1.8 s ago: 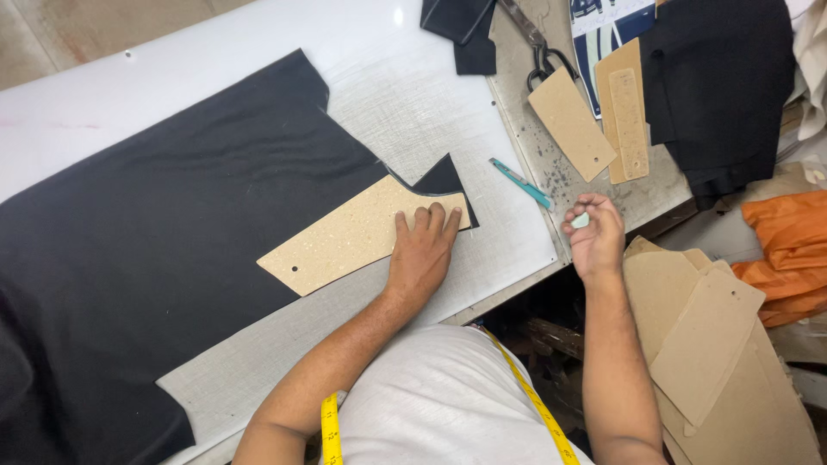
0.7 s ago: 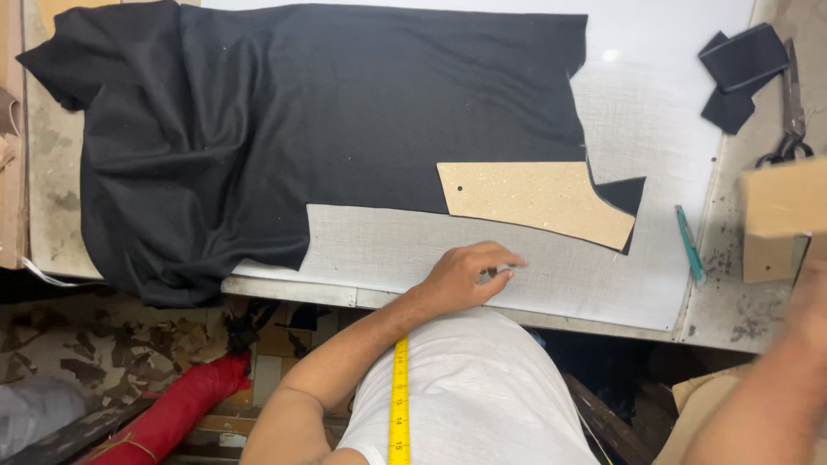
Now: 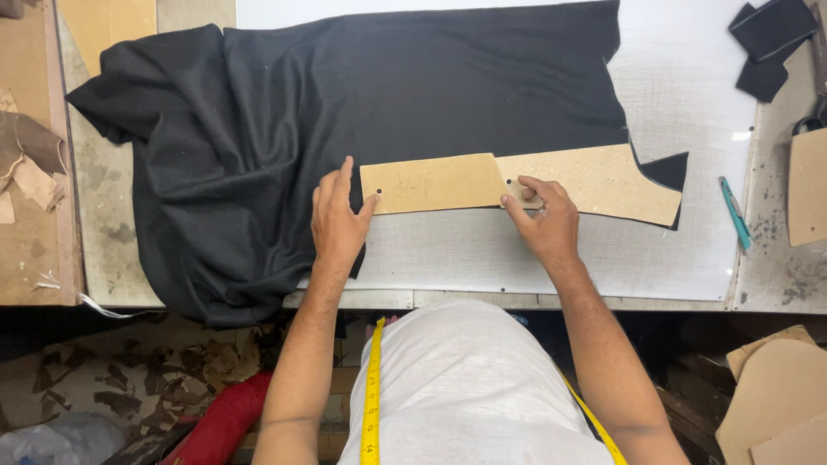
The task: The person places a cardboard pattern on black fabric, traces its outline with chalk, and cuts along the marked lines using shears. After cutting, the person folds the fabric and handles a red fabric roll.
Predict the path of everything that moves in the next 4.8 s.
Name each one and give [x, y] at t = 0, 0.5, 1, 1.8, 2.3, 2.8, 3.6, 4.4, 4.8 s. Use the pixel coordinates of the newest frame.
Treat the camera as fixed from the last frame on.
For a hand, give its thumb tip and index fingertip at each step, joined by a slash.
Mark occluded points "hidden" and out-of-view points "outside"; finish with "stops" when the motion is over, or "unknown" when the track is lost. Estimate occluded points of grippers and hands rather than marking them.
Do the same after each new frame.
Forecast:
pale tailor's chalk: [527, 194] [531, 214] [534, 217] [644, 259] [687, 246] [696, 243] [695, 234] stops
left hand: [373, 200]/[347, 163] [367, 214]/[365, 203] [368, 211]/[367, 203] [504, 223]/[512, 209] [515, 211]/[514, 181] [515, 207]/[516, 175] [519, 207]/[518, 173] [484, 214]/[485, 165] [496, 210]/[495, 164]
right hand: [508, 203]/[517, 189] [505, 211]/[507, 201] [506, 216]/[507, 208] [636, 265]/[639, 239] [666, 237]/[683, 223] [673, 223]/[682, 216] [673, 212]/[684, 205] stops

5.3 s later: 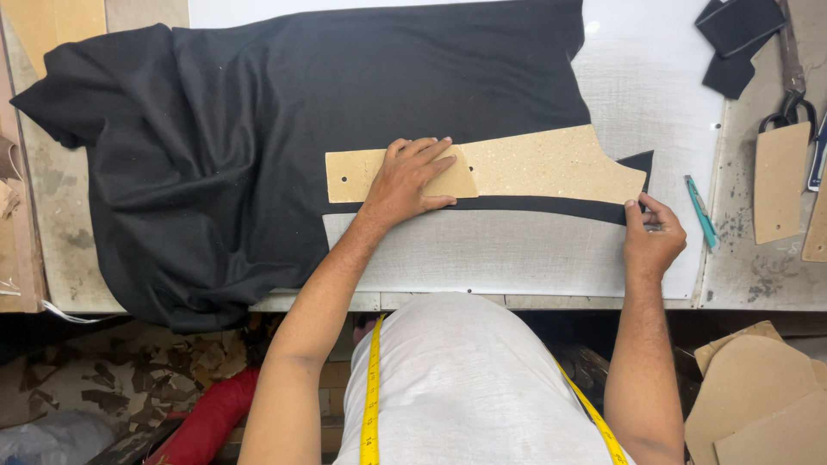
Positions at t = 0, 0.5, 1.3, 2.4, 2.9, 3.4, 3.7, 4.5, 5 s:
pale tailor's chalk: [654, 227] [669, 250] [582, 227] [336, 146] [343, 140] [321, 160] [449, 152] hidden hidden
left hand: [455, 207]/[452, 159] [425, 179]/[428, 155] [445, 204]/[445, 164] [479, 230]/[462, 201] [480, 233]/[465, 198] [480, 230]/[467, 190] [482, 241]/[475, 200] [477, 253]/[469, 207] [323, 209]/[301, 180]
right hand: [632, 206]/[641, 199] [679, 231]/[696, 220] [575, 233]/[574, 215] [337, 148]/[323, 136] [345, 142]/[347, 135] [332, 162]/[326, 157] [461, 157]/[453, 149] [805, 237]/[798, 233] outside

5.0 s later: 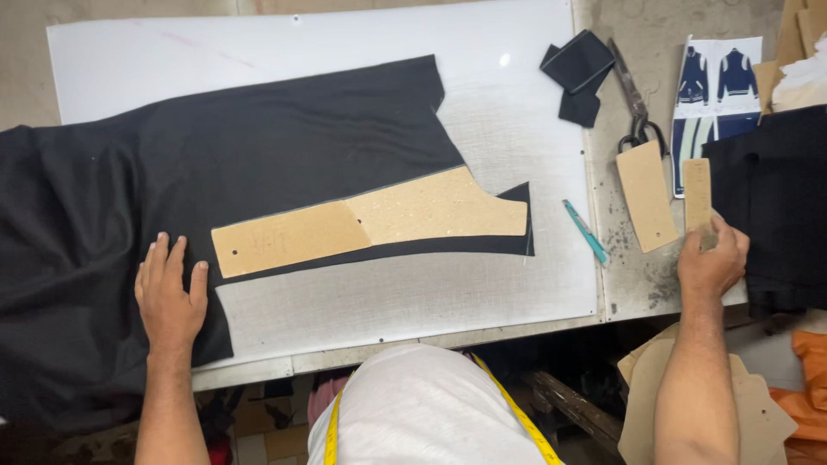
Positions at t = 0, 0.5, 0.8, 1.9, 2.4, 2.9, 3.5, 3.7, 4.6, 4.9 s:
short pale cardboard pattern piece: [647, 195] [545, 191] [216, 254] [118, 254] [107, 258] [132, 246] [116, 242] [100, 244] outside outside
large black fabric sheet: [187, 207] [187, 207] [187, 207] [187, 207] [187, 207] [187, 207] [187, 207] [187, 207] [88, 191] [138, 178]
left hand: [206, 259]/[182, 232] [141, 241]/[122, 207] [124, 266]/[125, 245] [52, 260]/[59, 238] [113, 266]/[95, 240] [137, 269]/[125, 246] [127, 267]/[113, 246] [110, 270]/[104, 250] [21, 292]/[46, 269] [75, 227]/[22, 228]
right hand: [685, 233]/[709, 223] [558, 212]/[570, 197] [276, 238]/[285, 224] [176, 277]/[176, 248] [196, 262]/[195, 235] [255, 246]/[262, 246] [248, 248]/[252, 241] [245, 249]/[250, 240] [126, 257]/[129, 235] [119, 257]/[131, 236]

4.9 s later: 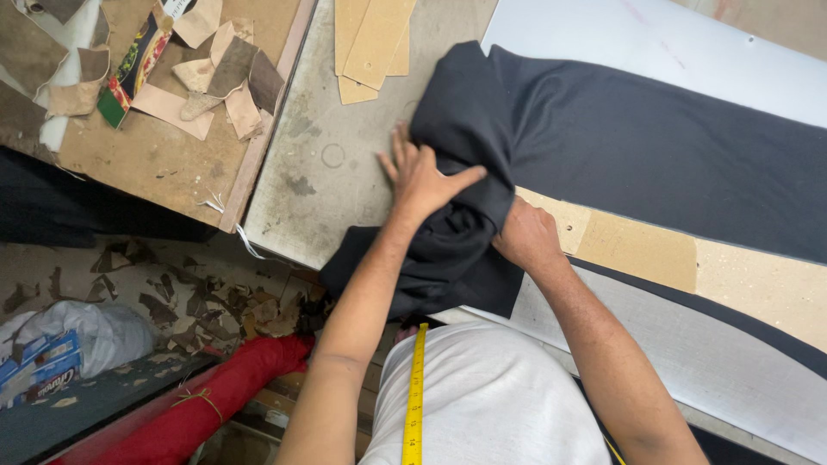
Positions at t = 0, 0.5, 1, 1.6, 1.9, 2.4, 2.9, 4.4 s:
short pale cardboard pattern piece: [553, 217] [553, 217] [553, 217] [553, 217] [553, 217] [553, 217] [570, 219] [531, 214]
large black fabric sheet: [530, 158] [510, 156] [504, 151] [500, 149] [500, 152] [502, 150] [489, 151] [489, 151]
left hand: [470, 179]/[417, 155] [368, 97]/[325, 40] [368, 158]/[341, 140] [477, 222]/[488, 199] [442, 286]/[453, 262] [430, 296]/[428, 287] [497, 219]/[500, 198] [483, 225]/[490, 210]
right hand: [488, 222]/[500, 207] [486, 220]/[495, 177] [483, 221]/[494, 176] [491, 223]/[504, 175] [495, 223]/[507, 178] [499, 226]/[508, 178] [615, 253]/[613, 251] [632, 265]/[619, 274]

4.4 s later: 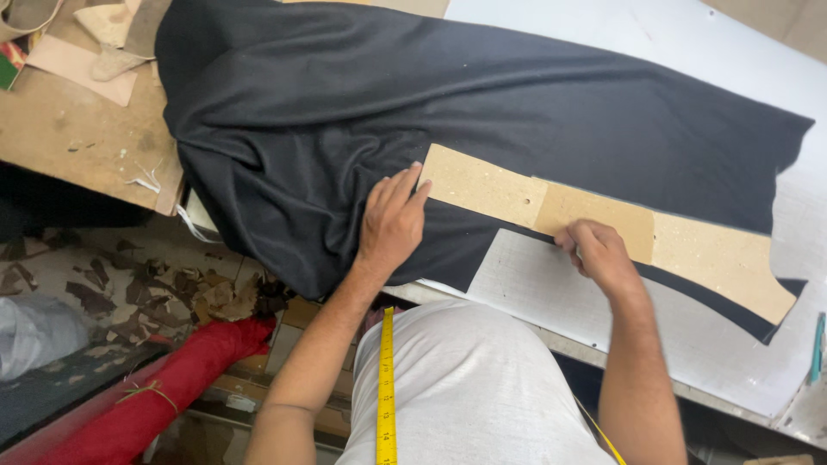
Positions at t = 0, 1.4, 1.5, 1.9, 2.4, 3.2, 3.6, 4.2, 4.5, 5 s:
pale tailor's chalk: hidden [564, 216] [564, 191] hidden hidden [542, 202] [535, 240] [528, 228] [434, 214] [464, 218]
left hand: [423, 201]/[429, 185] [423, 198]/[419, 177] [433, 203]/[429, 181] [442, 199]/[438, 183] [452, 201]/[449, 183] [465, 228]/[454, 207] [429, 202]/[434, 165] [413, 204]/[425, 168] [415, 181]/[428, 167] [412, 175]/[437, 158]
right hand: [572, 231]/[560, 241] [550, 217]/[548, 197] [536, 194]/[533, 178] [407, 171]/[391, 164] [422, 134]/[407, 132] [542, 204]/[540, 195] [540, 246]/[543, 227] [533, 231]/[535, 214] [447, 222]/[442, 211] [479, 230]/[474, 218]

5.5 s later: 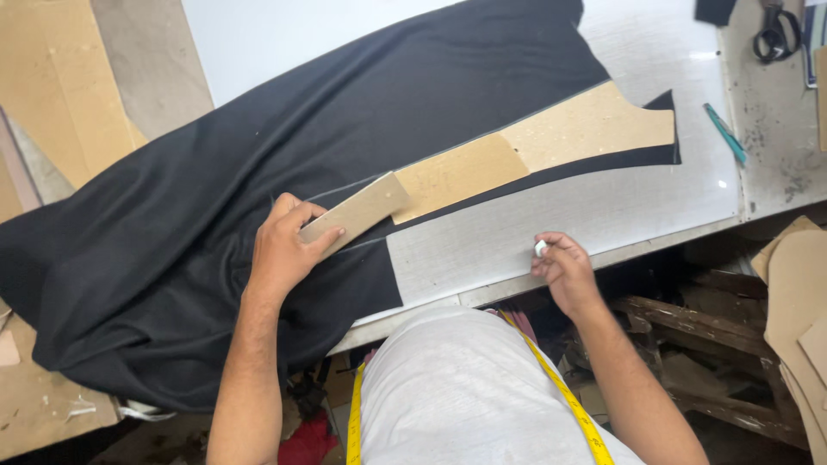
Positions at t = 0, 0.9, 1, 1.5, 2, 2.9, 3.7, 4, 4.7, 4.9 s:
curved cardboard pattern piece: [585, 128] [615, 107] [614, 100] [583, 110] [610, 63] outside stops
long tan cardboard pattern strip: [459, 176] [570, 140] [573, 125] [553, 116] [558, 97] [824, 286] stops
short pale cardboard pattern piece: [354, 216] [526, 177] [534, 163] [519, 157] [547, 161] [806, 334] stops
pale tailor's chalk: [541, 247] [676, 197] [692, 191] [752, 109] [745, 104] stops
black-handled shears: [773, 19] [773, 19] [773, 19] [773, 19] [773, 19] [773, 19] [773, 19] [745, 86] [682, 240] [670, 211]
left hand: [340, 232]/[325, 215] [566, 160]/[548, 134] [581, 145]/[561, 115] [577, 147]/[549, 107] [661, 137]/[642, 118] [734, 193]/[753, 188] [578, 242]/[601, 230] [644, 184]/[668, 177] [648, 154]/[644, 149] [663, 161]/[663, 145]
right hand: [542, 247]/[535, 237] [677, 203]/[663, 190] [693, 196]/[680, 182] [752, 114]/[758, 95] [706, 181]/[698, 160] outside unknown

